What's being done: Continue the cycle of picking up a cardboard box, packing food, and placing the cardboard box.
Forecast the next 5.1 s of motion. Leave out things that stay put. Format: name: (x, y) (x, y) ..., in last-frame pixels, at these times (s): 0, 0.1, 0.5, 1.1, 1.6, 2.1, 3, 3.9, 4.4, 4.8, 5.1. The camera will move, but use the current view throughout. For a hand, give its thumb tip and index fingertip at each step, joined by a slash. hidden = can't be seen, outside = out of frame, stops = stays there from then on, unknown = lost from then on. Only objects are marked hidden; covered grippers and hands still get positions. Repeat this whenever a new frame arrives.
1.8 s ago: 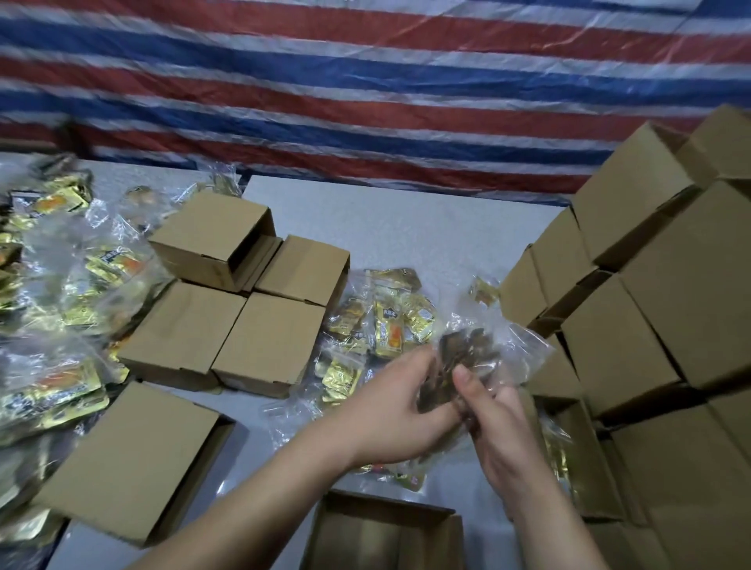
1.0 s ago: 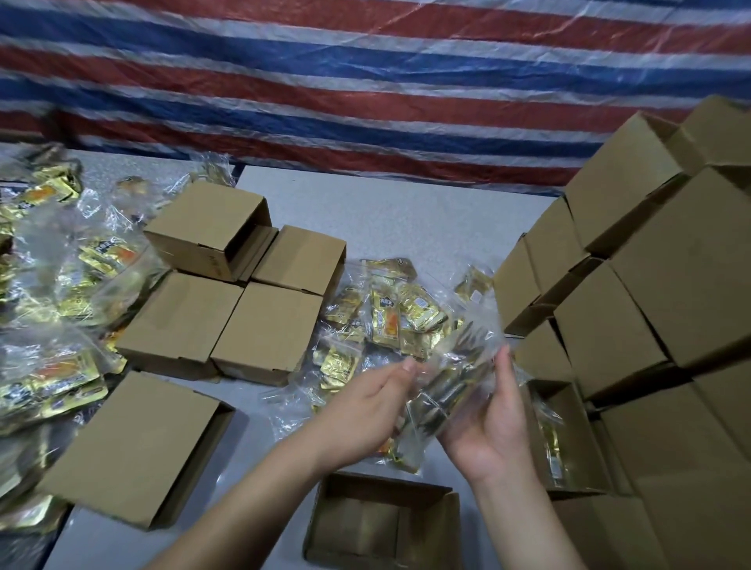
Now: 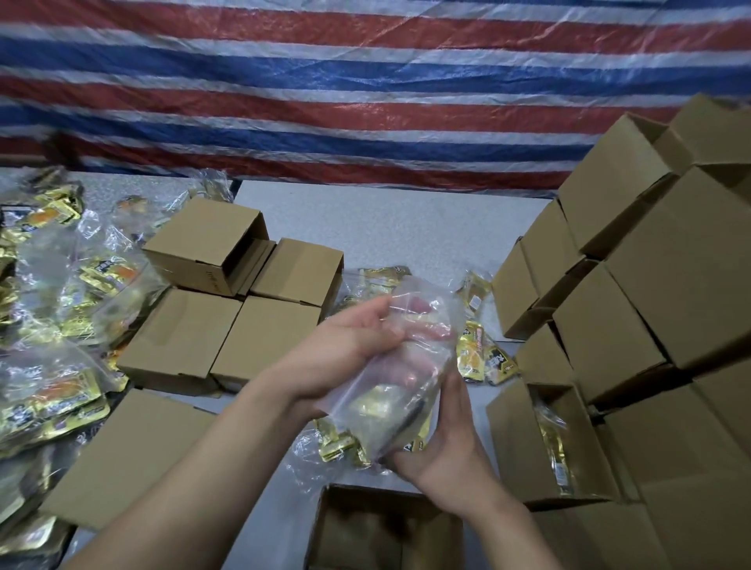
open cardboard box: (385, 531) (385, 531) (385, 531) (385, 531) (385, 531) (370, 541) (383, 538) (377, 534) stops
clear bag of gold snack packets: (397, 374) (400, 377) (419, 379) (411, 413) (405, 488) (377, 544) (358, 546) (370, 539) stops
clear bag of gold snack packets: (326, 444) (326, 444) (326, 444) (326, 444) (326, 444) (326, 444) (326, 444) (326, 444) (322, 430) (300, 439) (328, 348)
left hand: (405, 333)/(427, 311) (410, 347)/(435, 309) (423, 363)/(449, 333) (421, 380)/(399, 345) (326, 409)/(344, 407) (321, 485)/(328, 507) (324, 492)/(337, 484) (301, 448)/(309, 456) (347, 426)/(289, 407) (310, 463)/(305, 443) (342, 389)/(326, 355)
right hand: (364, 455)/(440, 339) (356, 445)/(432, 336) (357, 439)/(389, 390) (390, 471)/(427, 380) (402, 541)/(397, 450) (383, 568)/(375, 508) (360, 546)/outside (385, 476)/(371, 490) (433, 461)/(421, 468) (428, 454)/(413, 461) (333, 380)/(362, 346)

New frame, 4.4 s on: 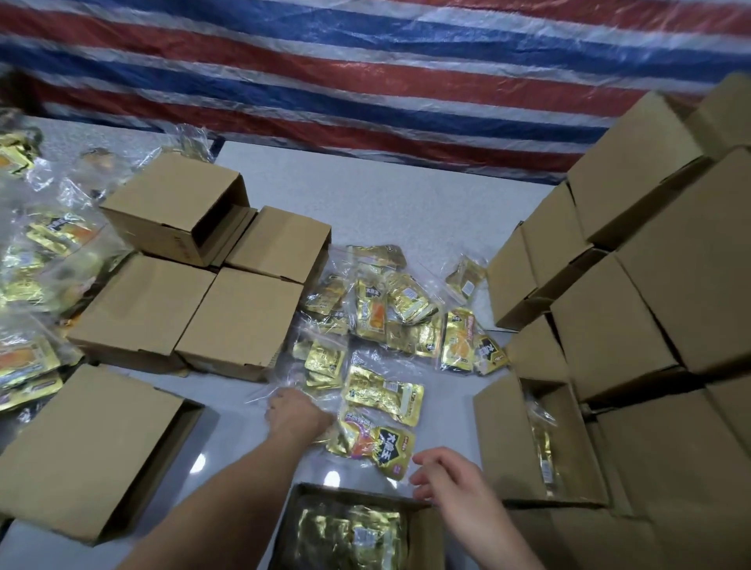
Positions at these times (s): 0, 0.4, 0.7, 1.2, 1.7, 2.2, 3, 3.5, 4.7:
open cardboard box: (358, 532) (358, 532) (358, 532) (358, 532) (358, 532) (363, 547) (366, 543) (372, 536) (581, 358)
clear bag of gold snack packets: (307, 417) (282, 427) (317, 334) (426, 319) (375, 484) (341, 526) (358, 536) stops
left hand: (334, 414)/(274, 391) (292, 452)/(288, 431) (331, 381)/(314, 342) (429, 373)/(451, 322) (326, 468)/(335, 451) (316, 479)/(324, 488) (312, 478)/(321, 485) (312, 455)/(286, 435) (544, 357)/(555, 377)
right hand: (425, 460)/(411, 468) (420, 453)/(404, 460) (320, 373)/(355, 335) (398, 335)/(392, 302) (382, 504)/(376, 490) (337, 533)/(346, 515) (370, 482)/(363, 477) (390, 487)/(386, 489) (615, 328)/(611, 312)

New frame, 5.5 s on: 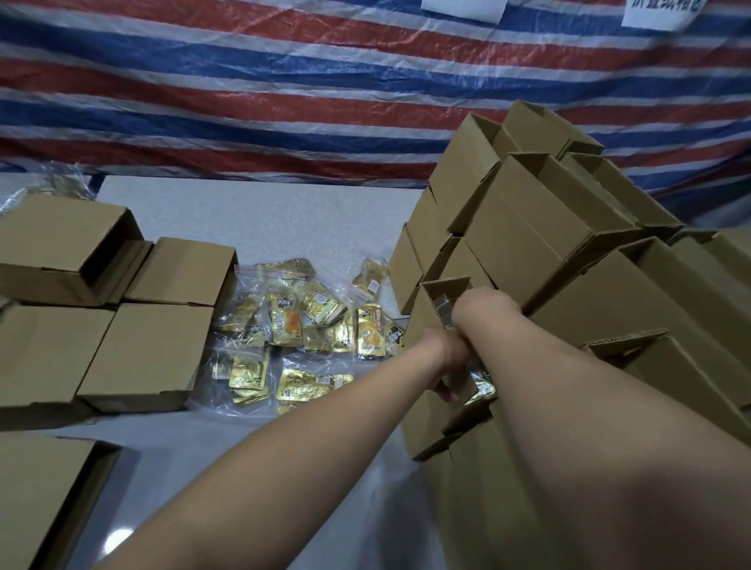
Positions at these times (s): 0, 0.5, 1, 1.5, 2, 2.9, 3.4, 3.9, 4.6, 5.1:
open cardboard box: (448, 353) (456, 361) (464, 355) stops
open cardboard box: (45, 499) (45, 499) (45, 499) outside (69, 509) (274, 519) (283, 500) stops
clear bag of gold snack packets: (307, 388) (307, 388) (307, 388) (307, 388) (307, 388) (307, 388) (316, 404) (314, 433) (294, 317) (301, 372)
left hand: (467, 365)/(460, 359) (485, 356)/(467, 367) (297, 404)/(297, 419) (82, 491)/(3, 450) (64, 474)/(89, 452) (247, 452)/(236, 469) (320, 441)/(328, 370) (312, 444)/(311, 417) (303, 272)/(326, 304) (247, 324)/(253, 307)
right hand: (469, 325)/(476, 310) (476, 310)/(474, 303) (348, 325)/(351, 336) (264, 420)/(267, 404) (144, 412)/(153, 367) (299, 446)/(309, 458) (305, 467)/(314, 440) (315, 466)/(316, 458) (301, 274)/(286, 276) (282, 333)/(284, 329)

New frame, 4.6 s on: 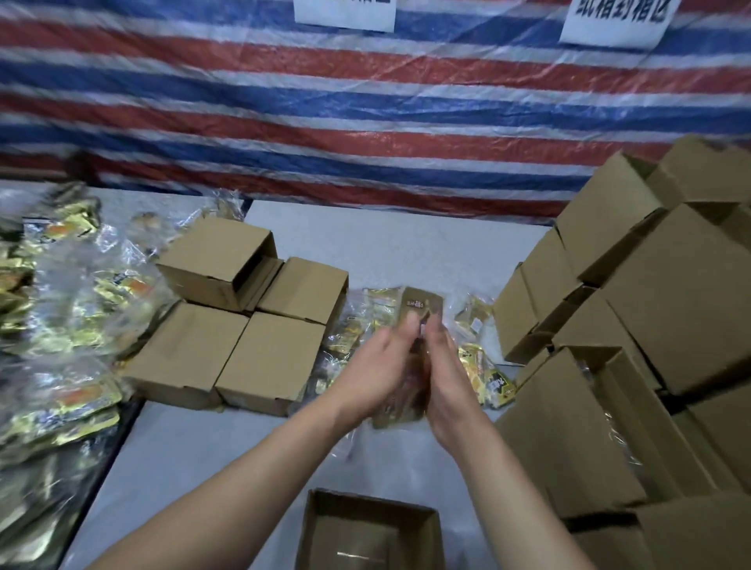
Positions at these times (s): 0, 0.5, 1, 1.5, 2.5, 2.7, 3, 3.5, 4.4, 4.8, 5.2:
open cardboard box: (371, 535) (371, 535) (362, 553) (362, 542) (371, 518) (371, 518) (371, 518) (371, 518) (371, 518) (374, 521) (378, 523)
clear bag of gold snack packets: (408, 358) (409, 418) (337, 546) (341, 549) (362, 526) (362, 526) (362, 526) (362, 526) (362, 526) hidden hidden
clear bag of gold snack packets: (329, 376) (329, 376) (329, 376) (329, 376) (332, 383) (337, 379) (354, 415) (393, 343) (451, 413) (347, 514) (347, 526)
left hand: (422, 313)/(439, 347) (362, 359)/(364, 338) (314, 488)/(318, 510) (313, 488)/(320, 504) (352, 405)/(320, 380) (346, 404)/(321, 365) (348, 449)/(339, 421) (398, 379)/(382, 320) (349, 452)/(347, 421) unknown
right hand: (423, 317)/(400, 312) (396, 374)/(392, 365) (337, 559)/(346, 530) (363, 541)/(368, 553) (408, 426)/(399, 440) (419, 424)/(409, 436) (417, 418)/(407, 429) (402, 349)/(388, 344) (417, 391)/(422, 380) (360, 534)/(357, 515) (731, 233)/(699, 245)

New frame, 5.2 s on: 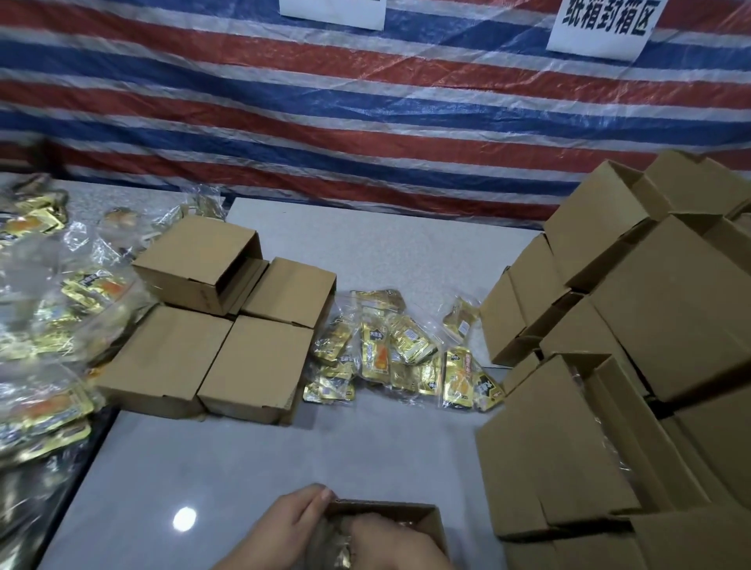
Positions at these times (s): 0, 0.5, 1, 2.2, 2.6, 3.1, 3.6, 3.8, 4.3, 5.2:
open cardboard box: (371, 541) (375, 544) (374, 543) (537, 288) (700, 353) (691, 384) (694, 386) (706, 407) (603, 393) (603, 393)
open cardboard box: (256, 368) (256, 368) (256, 368) (256, 368) (256, 368) (256, 368) (256, 368) (256, 368) (256, 368) (270, 431)
clear bag of gold snack packets: (337, 544) (345, 550) (361, 541) (361, 541) hidden hidden hidden hidden hidden hidden
right hand: (704, 253)/(675, 262) (327, 535)/(329, 512) (373, 491)/(368, 454) (564, 245)/(570, 242) outside outside/(745, 321) (749, 311)/outside (693, 274)/(719, 277) (446, 270)/(459, 271) (307, 370)/(312, 321)

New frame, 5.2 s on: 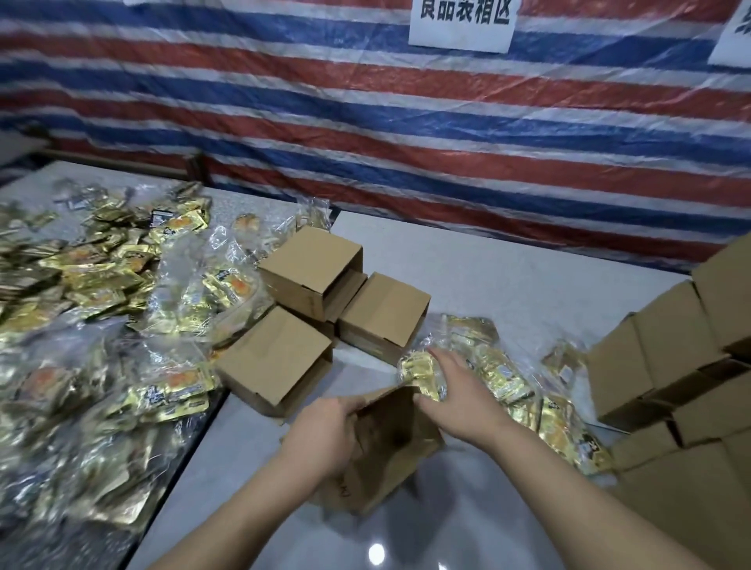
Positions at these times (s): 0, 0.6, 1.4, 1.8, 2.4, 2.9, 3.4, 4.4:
open cardboard box: (373, 447) (444, 553) (446, 532) (446, 532) (446, 532) (446, 532) (449, 554) (442, 562)
clear bag of gold snack packets: (420, 374) (420, 374) (419, 377) (408, 413) (484, 356) (511, 459) (413, 547) (426, 565)
left hand: (349, 411)/(372, 398) (423, 487)/(421, 494) (443, 401)/(397, 373) (417, 415)/(401, 401) (477, 344)/(464, 333) (417, 476)/(410, 445) (404, 493)/(413, 494) (400, 429)/(394, 427)
right hand: (415, 393)/(423, 344) (466, 509)/(481, 521) (528, 452)/(532, 486) (498, 436)/(488, 454) (471, 321)/(438, 333) (477, 463)/(479, 423) outside/(408, 529) (482, 449)/(468, 458)

